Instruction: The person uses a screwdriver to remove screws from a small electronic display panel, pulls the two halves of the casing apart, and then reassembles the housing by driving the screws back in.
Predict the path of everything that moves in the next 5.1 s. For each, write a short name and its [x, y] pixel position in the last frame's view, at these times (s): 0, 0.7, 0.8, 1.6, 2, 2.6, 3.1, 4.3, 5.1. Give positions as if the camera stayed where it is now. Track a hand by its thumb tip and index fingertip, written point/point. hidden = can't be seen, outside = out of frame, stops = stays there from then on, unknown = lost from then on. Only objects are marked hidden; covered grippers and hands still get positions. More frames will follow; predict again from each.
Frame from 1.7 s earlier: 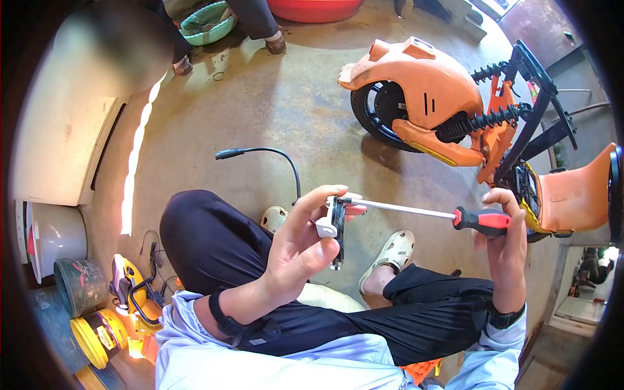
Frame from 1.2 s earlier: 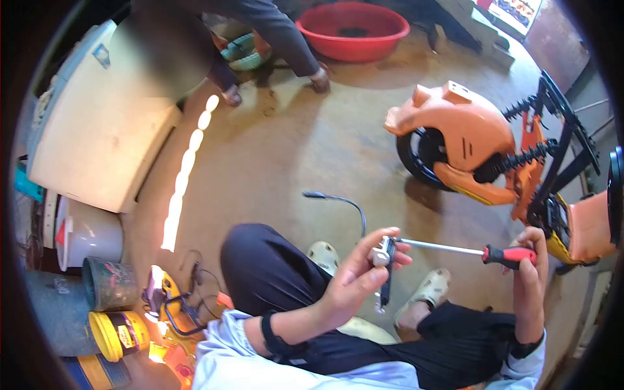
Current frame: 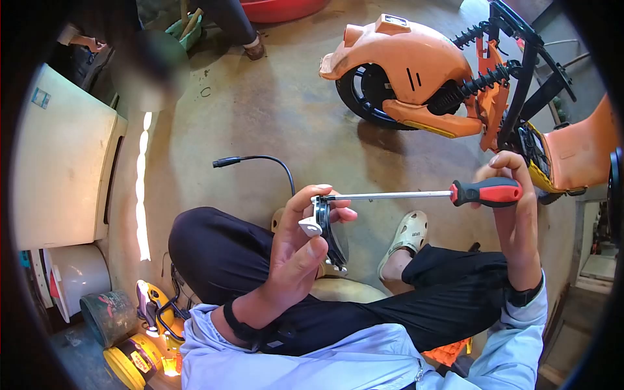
black oval display panel with cable: [328, 230] [327, 230] [330, 237] [329, 229] [335, 235] [352, 248] [378, 255] [380, 257] [307, 219]
red and black screwdriver: [455, 193] [455, 192] [458, 199] [457, 192] [460, 193] [485, 208] [438, 226] [432, 229] [387, 186]
left hand: [320, 244]/[325, 183] [320, 251]/[323, 185] [321, 255]/[324, 189] [318, 244]/[324, 183] [305, 219]/[332, 183] [333, 240]/[354, 190] [373, 268]/[379, 208] [374, 270]/[385, 223] [262, 188]/[312, 174]
right hand: [521, 195]/[500, 159] [507, 191]/[492, 158] [508, 196]/[492, 162] [508, 191]/[495, 157] [510, 209]/[509, 173] [498, 185]/[492, 170] [402, 241]/[423, 217] [403, 243]/[418, 223] [389, 193]/[387, 183]

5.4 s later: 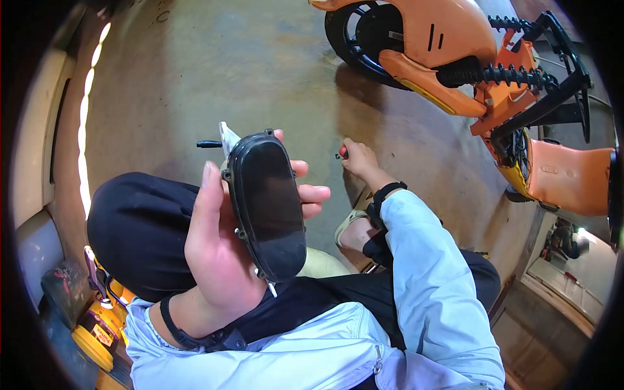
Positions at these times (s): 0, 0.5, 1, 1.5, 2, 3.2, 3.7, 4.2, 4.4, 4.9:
black oval display panel with cable: [266, 208] [264, 208] [293, 268] [283, 275] [284, 244] [290, 246] [294, 248] [293, 339] [295, 349] [287, 344]
red and black screwdriver: [344, 152] [365, 136] outside [501, 380] [498, 255] [484, 244] [481, 247] [473, 275] [472, 288] [467, 287]
left hand: [203, 161]/[277, 136] [194, 169]/[269, 131] [218, 254]/[307, 179] [212, 252]/[312, 176] [228, 217]/[301, 153] [231, 228]/[300, 151] [240, 251]/[288, 146] outside/[147, 247] outside/[148, 307] outside/[132, 274]
right hand: [346, 161]/[345, 150] [347, 145]/[359, 136] outside outside/[503, 354] [576, 271]/[557, 223] [559, 292]/[550, 231] [552, 297]/[537, 228] [540, 313]/[513, 247] [527, 327]/[521, 260] [519, 328]/[536, 256]

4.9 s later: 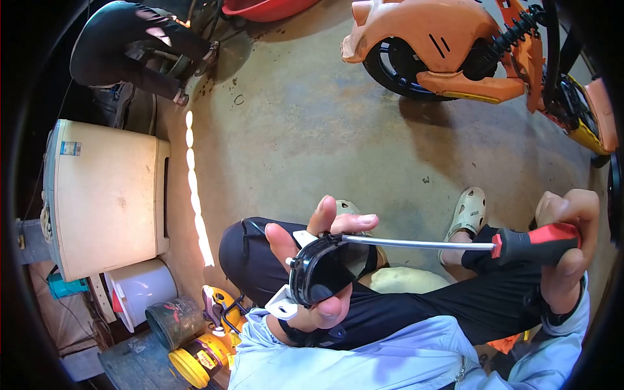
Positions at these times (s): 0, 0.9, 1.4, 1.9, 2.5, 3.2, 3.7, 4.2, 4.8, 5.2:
black oval display panel with cable: [328, 268] [325, 265] [325, 257] [335, 241] [351, 226] [351, 227] [352, 227] [355, 228] [360, 230] [367, 233]
red and black screwdriver: [498, 246] [491, 245] [488, 234] [482, 223] [470, 209] [466, 209] [468, 211] [470, 208] [477, 221] [513, 219]
left hand: [325, 322]/[255, 223] [319, 315]/[259, 209] [316, 312]/[264, 202] [313, 270]/[304, 181] [321, 214]/[346, 179] unknown
right hand: [563, 282]/[572, 197] [546, 279]/[567, 191] [552, 275]/[562, 196] [538, 268]/[551, 187] [527, 241]/[537, 178] [513, 232]/[526, 173] [516, 241]/[530, 181] [510, 236]/[532, 168] [528, 272]/[550, 213] [571, 224]/[572, 148]

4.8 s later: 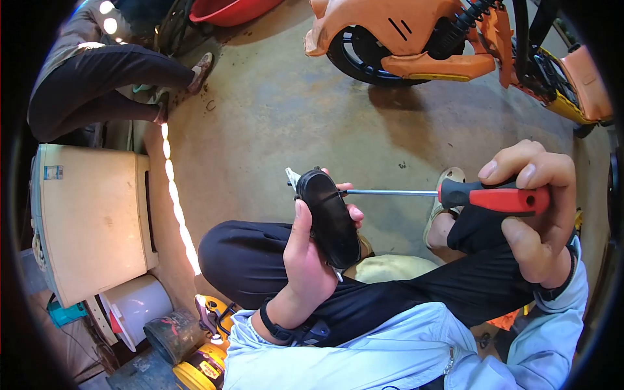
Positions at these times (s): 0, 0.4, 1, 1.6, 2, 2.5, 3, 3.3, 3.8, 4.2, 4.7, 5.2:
black oval display panel with cable: [328, 218] [335, 221] [380, 257] [379, 250] [336, 222] [311, 213] [311, 202] [313, 209] [319, 224] [325, 218] [328, 219] [318, 216]
red and black screwdriver: [443, 194] [485, 188] [448, 247] [448, 240] [459, 177] [413, 145] [406, 154] [407, 128] [510, 167] [470, 193] [455, 200] [432, 207]
left hand: [292, 200]/[328, 172] [296, 197]/[342, 174] [343, 216]/[398, 207] [345, 215]/[398, 203] [296, 199]/[340, 175] [273, 195]/[312, 176] [275, 188]/[312, 166] [273, 192]/[311, 168] [279, 206]/[323, 184] [282, 202]/[335, 187] [287, 203]/[341, 190] [281, 206]/[325, 190]
right hand: [510, 243]/[526, 176] [552, 185]/[543, 105] [413, 245]/[426, 237] [422, 238]/[428, 235] [443, 180]/[443, 171] [415, 152]/[412, 144] [404, 160]/[404, 152] [397, 136]/[405, 125] unknown

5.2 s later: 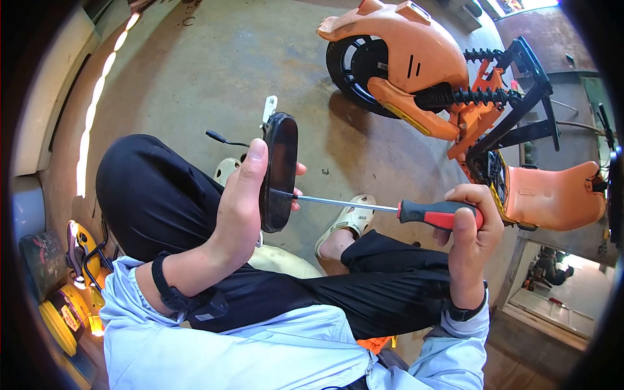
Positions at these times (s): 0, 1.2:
right hand: [470, 213]/[451, 200] [442, 239]/[467, 205]

